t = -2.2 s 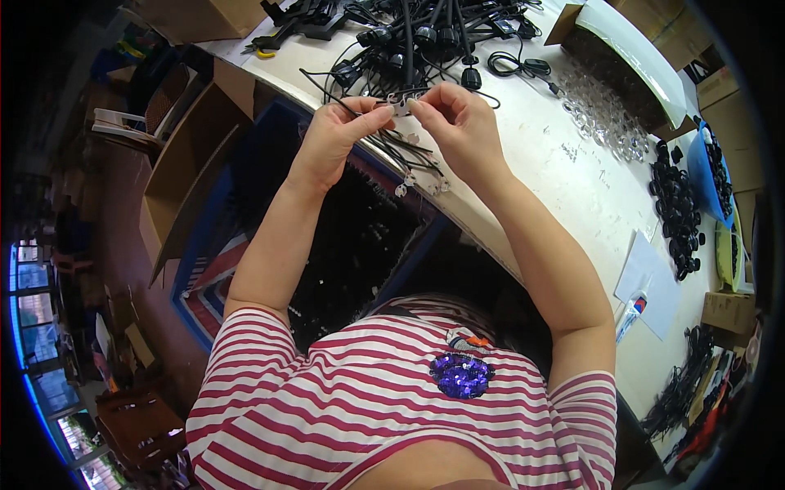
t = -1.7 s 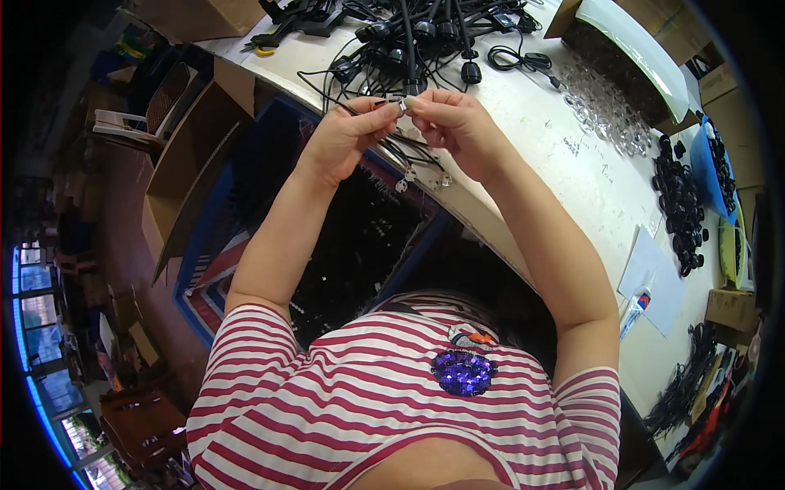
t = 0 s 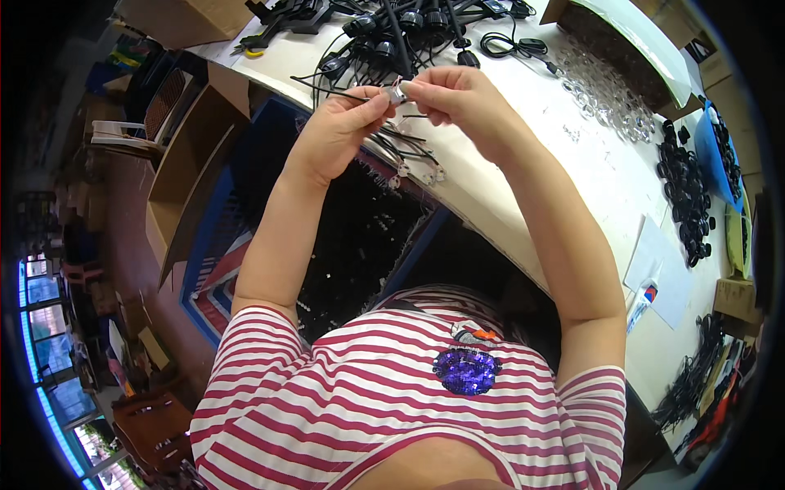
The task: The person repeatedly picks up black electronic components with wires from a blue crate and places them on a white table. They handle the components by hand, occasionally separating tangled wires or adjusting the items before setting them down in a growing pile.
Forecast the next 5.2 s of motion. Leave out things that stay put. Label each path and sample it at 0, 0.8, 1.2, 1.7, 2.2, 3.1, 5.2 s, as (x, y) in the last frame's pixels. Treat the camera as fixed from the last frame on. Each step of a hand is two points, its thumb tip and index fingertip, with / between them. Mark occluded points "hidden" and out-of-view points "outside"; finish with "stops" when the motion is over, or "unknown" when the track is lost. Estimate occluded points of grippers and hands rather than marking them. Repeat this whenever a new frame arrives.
black wire with small silver LED end: (396, 94) (394, 94) (394, 103) (399, 101) (401, 94) (379, 128) hidden
left hand: (381, 99)/(393, 99) (384, 101)/(394, 101) (377, 111)/(391, 109) (395, 104)/(395, 106) (393, 100)/(398, 101) (362, 116)/(357, 106) (290, 171)/(293, 169)
right hand: (408, 90)/(411, 101) (404, 92)/(406, 100) (408, 101)/(406, 112) (435, 93)/(444, 95) (408, 95)/(411, 103) (430, 58)/(444, 87) (371, 180)/(384, 171)

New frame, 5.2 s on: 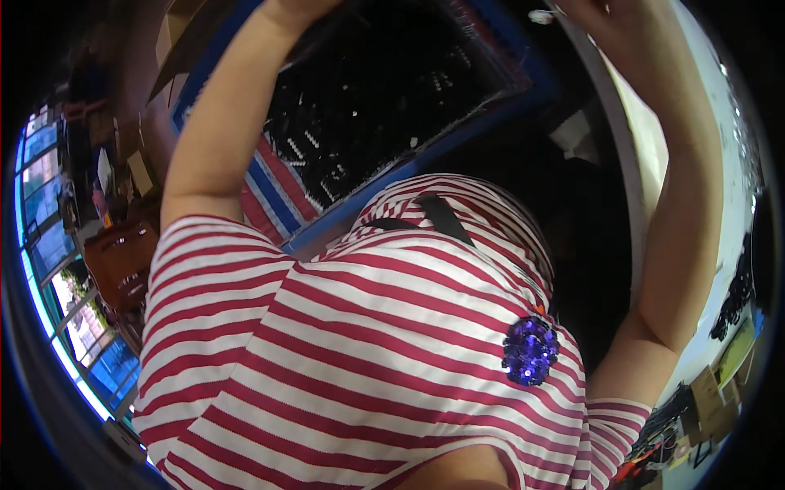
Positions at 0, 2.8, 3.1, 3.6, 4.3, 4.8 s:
black gooseneck component with wire: hidden hidden hidden (273, 49) (321, 99) (362, 99)
left hand: outside (327, 103)/(326, 98) (309, 94)/(309, 89) (280, 58)/(285, 54) (312, 104)/(318, 97) (347, 104)/(352, 97)

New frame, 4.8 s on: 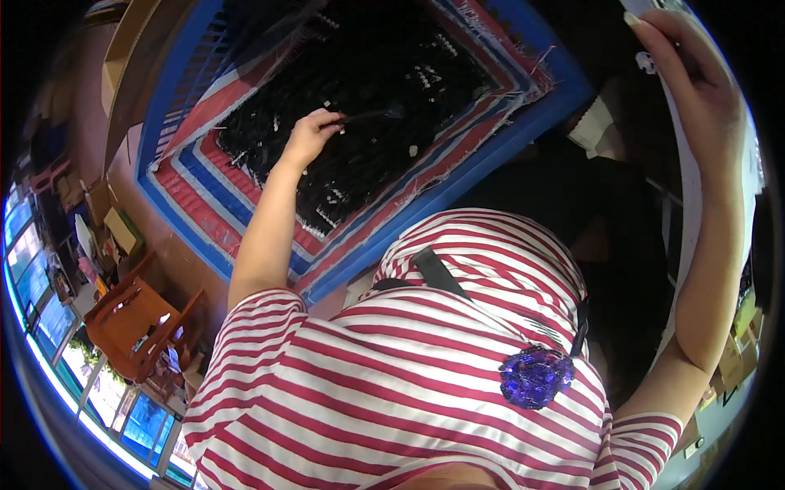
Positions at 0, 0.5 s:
black gooseneck component with wire: (356, 118) outside
right hand: (644, 38)/(646, 29) (617, 25)/(626, 26)

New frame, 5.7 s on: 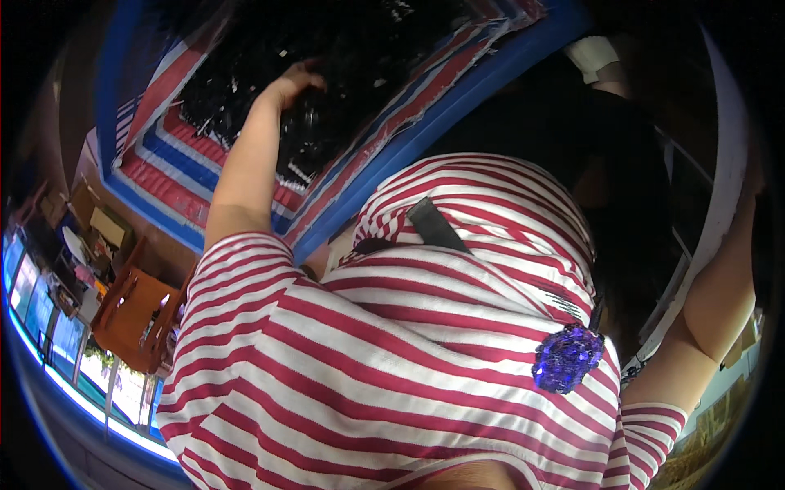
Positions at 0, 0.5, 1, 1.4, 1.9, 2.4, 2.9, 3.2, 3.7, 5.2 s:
bunch of black gooseneck components with wires: (309, 93) (298, 58) (294, 60) (417, 69) (545, 99) (452, 392) hidden hidden hidden hidden
left hand: (324, 82)/(332, 60) (308, 44)/(326, 26) (304, 33)/(312, 34) (424, 57)/(421, 36) (333, 51)/(335, 37) (393, 47)/(403, 42) outside/(587, 17) unknown

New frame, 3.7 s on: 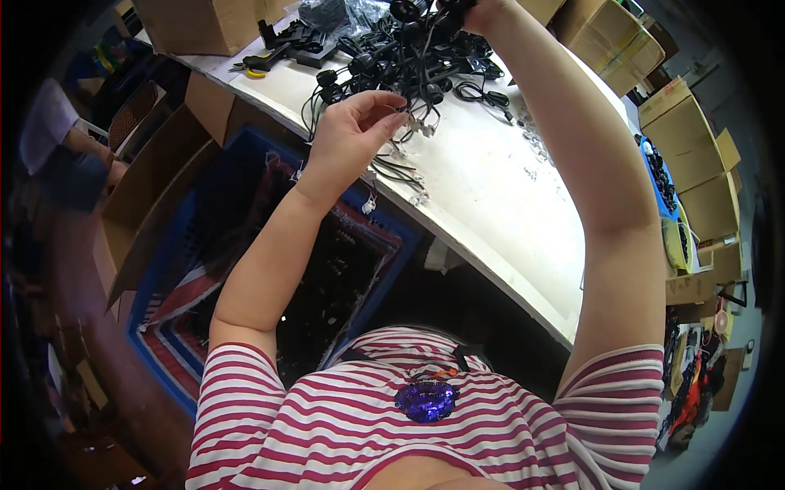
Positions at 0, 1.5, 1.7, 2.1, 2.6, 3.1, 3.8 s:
left hand: (404, 120)/(403, 101) (424, 86)/(427, 89) (426, 92)/(421, 93) (422, 91)/(421, 91) (424, 96)/(421, 97) (414, 96)/(412, 99) (417, 100)/(411, 98)
right hand: outside (449, 86)/(447, 91) (450, 87)/(454, 89) (442, 93)/(438, 88) (443, 99)/(441, 91) (428, 98)/(428, 107) (449, 96)/(449, 98)

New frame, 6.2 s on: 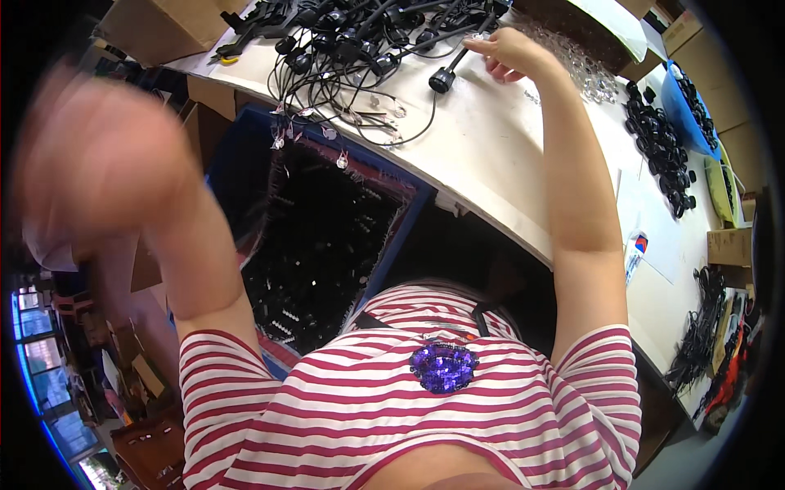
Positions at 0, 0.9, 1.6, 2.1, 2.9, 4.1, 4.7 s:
black gooseneck component with wire: (470, 47) (459, 7) outside (632, 16) (484, 217) (512, 263) (518, 257)
right hand: (465, 45)/(488, 61) outside outside unknown

